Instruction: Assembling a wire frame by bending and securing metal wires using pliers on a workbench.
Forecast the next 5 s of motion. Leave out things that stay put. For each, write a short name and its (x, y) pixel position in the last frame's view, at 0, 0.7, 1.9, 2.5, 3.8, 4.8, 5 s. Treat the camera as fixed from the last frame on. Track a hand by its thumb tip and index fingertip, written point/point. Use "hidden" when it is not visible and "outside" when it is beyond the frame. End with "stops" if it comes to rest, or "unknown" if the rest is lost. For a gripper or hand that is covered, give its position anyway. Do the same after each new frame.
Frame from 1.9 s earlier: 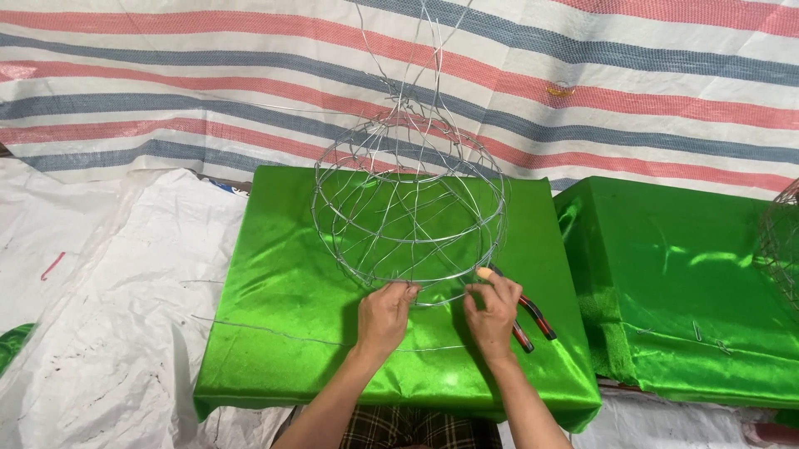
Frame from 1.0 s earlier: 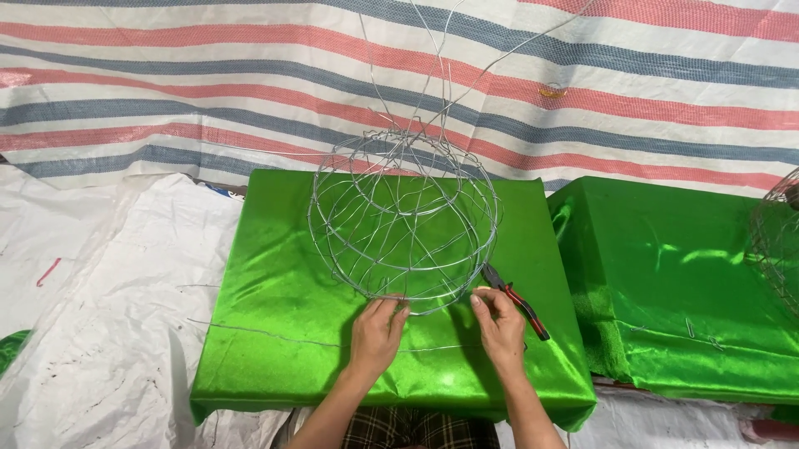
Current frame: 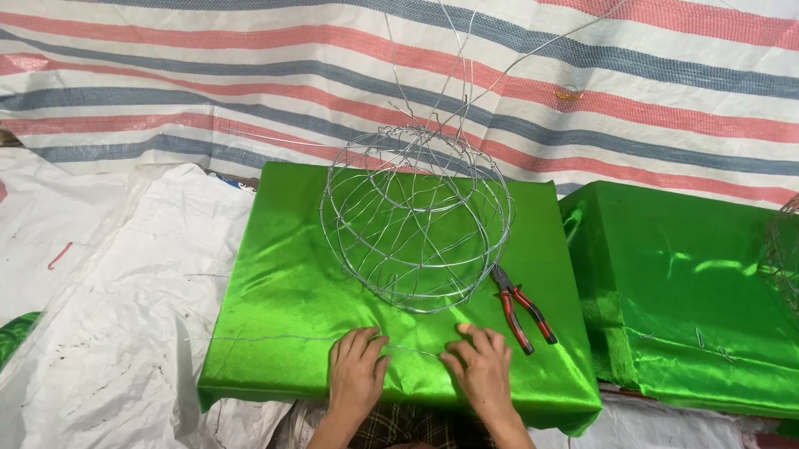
long metal wire strand: (352, 342) (361, 334) (372, 362) (375, 375) (393, 383) (411, 381) (413, 387)
left hand: (388, 357)/(386, 338) (296, 334)/(272, 313) (300, 364)/(279, 370) (300, 351)/(275, 357) (323, 371)/(283, 371) (351, 371)/(318, 374) (347, 373)/(315, 377)
right hand: (440, 360)/(449, 347) (450, 355)/(448, 350) (473, 378)/(471, 371) (476, 397)/(472, 391) (438, 394)/(433, 386) (431, 391)/(431, 389) (434, 398)/(430, 399)

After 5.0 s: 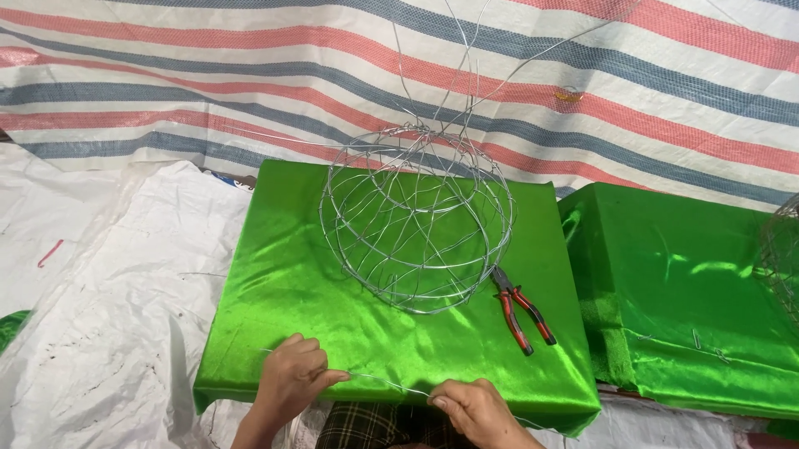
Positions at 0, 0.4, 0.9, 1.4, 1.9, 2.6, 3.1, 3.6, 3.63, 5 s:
long metal wire strand: (412, 390) (413, 396) (396, 366) (411, 348) (627, 275) (625, 272) (550, 172) (509, 239) (508, 239) (462, 207)
left hand: (345, 376)/(312, 380) (353, 388)/(317, 392) (329, 367)/(290, 378) (326, 337)/(289, 337) (362, 337)/(360, 324) (438, 333)/(430, 299) (451, 321)/(451, 289) (443, 311)/(453, 291) (444, 311)/(454, 292) (447, 289)/(459, 300)
right hand: (433, 401)/(429, 403) (440, 405)/(436, 402) (473, 375)/(469, 370) (480, 365)/(471, 355) (526, 325)/(511, 320) (529, 274)/(515, 272) (461, 278)/(455, 278) (469, 266)/(468, 261) (467, 266)/(466, 262) (449, 317)/(447, 316)

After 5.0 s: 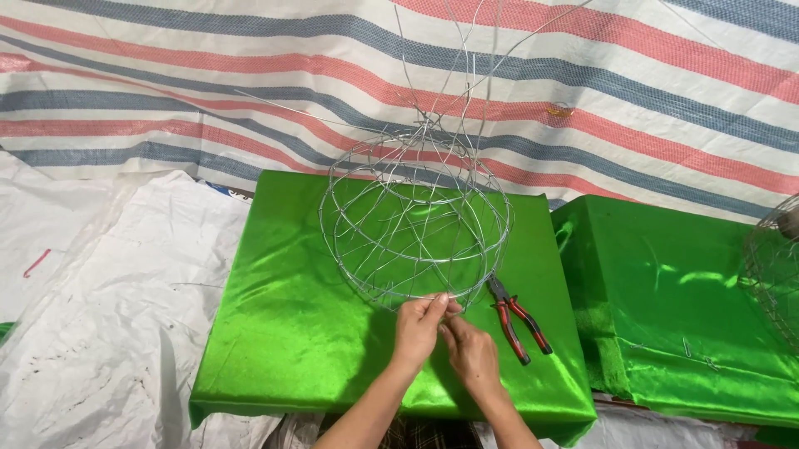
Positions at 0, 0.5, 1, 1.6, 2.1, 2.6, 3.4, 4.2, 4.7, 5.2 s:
long metal wire strand: (458, 218) (452, 260) (434, 271) (425, 276) (424, 279) (426, 266) (415, 274) (423, 283) (425, 288) (431, 293)
left hand: (445, 298)/(457, 309) (456, 299)/(467, 299) (443, 282)/(454, 278) (436, 285)/(444, 276) (434, 286)/(443, 280) (436, 272)/(446, 270) (418, 278)/(427, 275) (433, 287)/(445, 285) (433, 287)/(447, 286) (437, 288)/(454, 290)
right hand: (446, 327)/(444, 325) (454, 380)/(455, 384) (439, 404)/(439, 403) (427, 425)/(437, 436) (435, 398)/(431, 390) (428, 360)/(421, 351) (413, 376)/(406, 375) (397, 382)/(391, 389) (415, 416)/(413, 422) (410, 408)/(418, 389)

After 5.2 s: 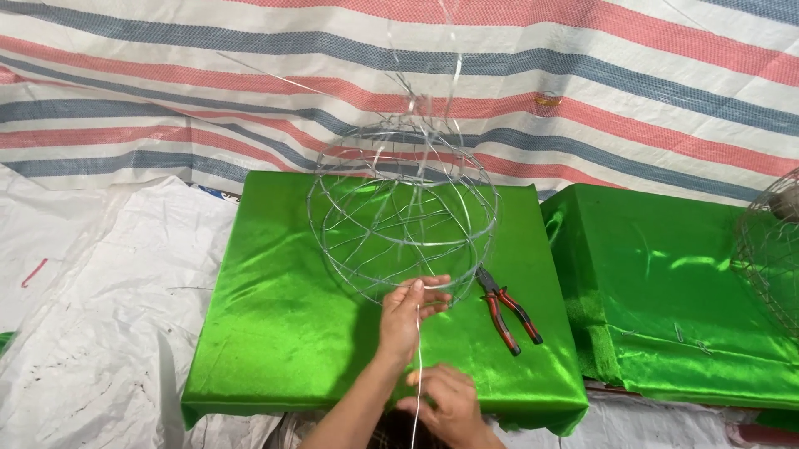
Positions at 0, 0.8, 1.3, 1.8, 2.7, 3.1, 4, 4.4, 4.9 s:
round wire basket frame: (403, 212) (399, 219) (402, 220) (404, 221) (407, 229) stops
long metal wire strand: (417, 287) (410, 311) (413, 310) (412, 311) (406, 320) (409, 318) (399, 316) (395, 329) (397, 327)
left hand: (423, 282)/(440, 283) (396, 313)/(399, 302) (414, 266)/(401, 241) (415, 270)/(410, 262) (398, 279)/(408, 293) (389, 282)/(402, 300) (361, 287)/(394, 304) (358, 303)/(403, 316) (404, 325)/(423, 317)
right hand: (398, 402)/(407, 384) (410, 340)/(414, 332) (403, 354)/(411, 340) (402, 358)/(414, 345) (391, 342)/(410, 340) (390, 335)/(402, 333) (420, 324)/(403, 334) (388, 367)/(388, 369) (382, 374)/(383, 376)

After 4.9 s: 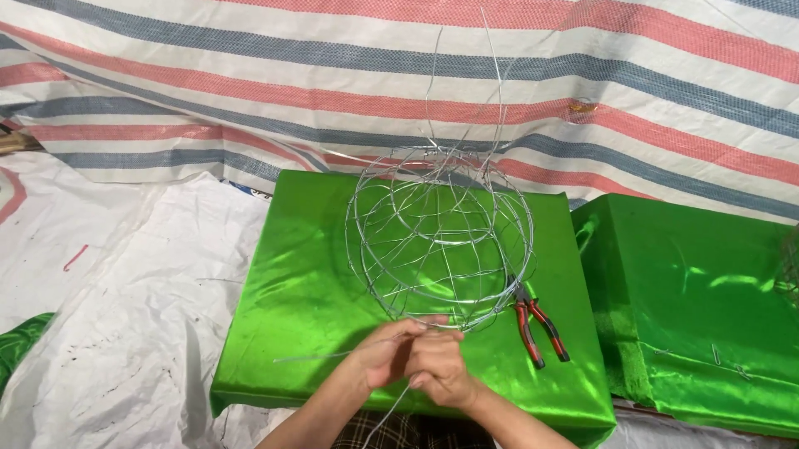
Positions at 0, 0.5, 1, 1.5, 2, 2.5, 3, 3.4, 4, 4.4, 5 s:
long metal wire strand: (424, 332) (427, 326) (434, 324) (434, 318) (436, 319) (437, 320) (417, 324) (409, 328) (416, 330) stops
red and black pliers: (532, 318) (532, 318) (532, 318) (532, 318) (532, 318) (533, 314) (537, 309) (573, 371) (482, 381) (486, 372) (461, 365)
left hand: (432, 330)/(450, 323) (427, 319)/(446, 326) (445, 341)/(457, 310) (457, 321)/(452, 327) (446, 327)/(455, 338) (440, 326)/(452, 322) (414, 328)/(425, 330) (403, 336)/(413, 328) (411, 333)/(418, 347) (408, 331)/(417, 346) (411, 338)/(420, 351)
right hand: (410, 378)/(409, 380) (439, 328)/(430, 348) (471, 287)/(454, 311) (480, 288)/(456, 305) (477, 278)/(458, 285) (528, 331)/(543, 323) (540, 329)/(542, 336) (584, 386)/(550, 362) (490, 432)/(481, 422) (494, 425)/(471, 386) (479, 402)/(466, 364)

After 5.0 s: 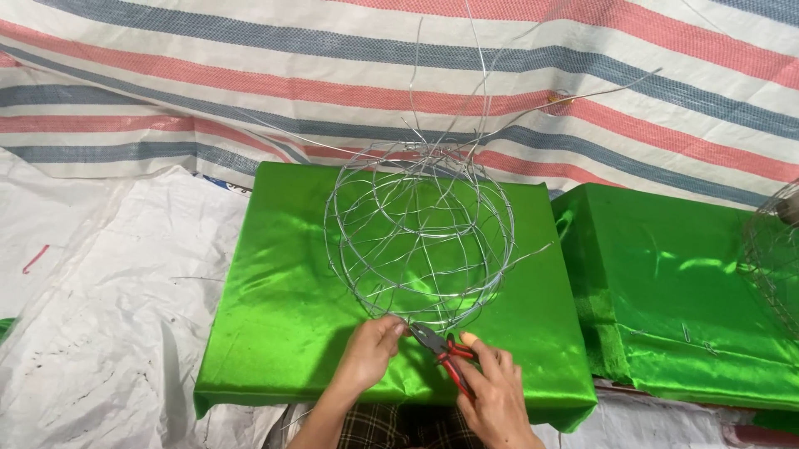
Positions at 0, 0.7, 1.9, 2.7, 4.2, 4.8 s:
red and black pliers: (448, 354) (444, 346) (436, 355) (459, 335) stops
right hand: (466, 389)/(453, 353) (470, 375)/(460, 344) (435, 394)/(444, 347) (492, 359)/(467, 325) (484, 357)/(466, 335) (484, 350)/(465, 332)

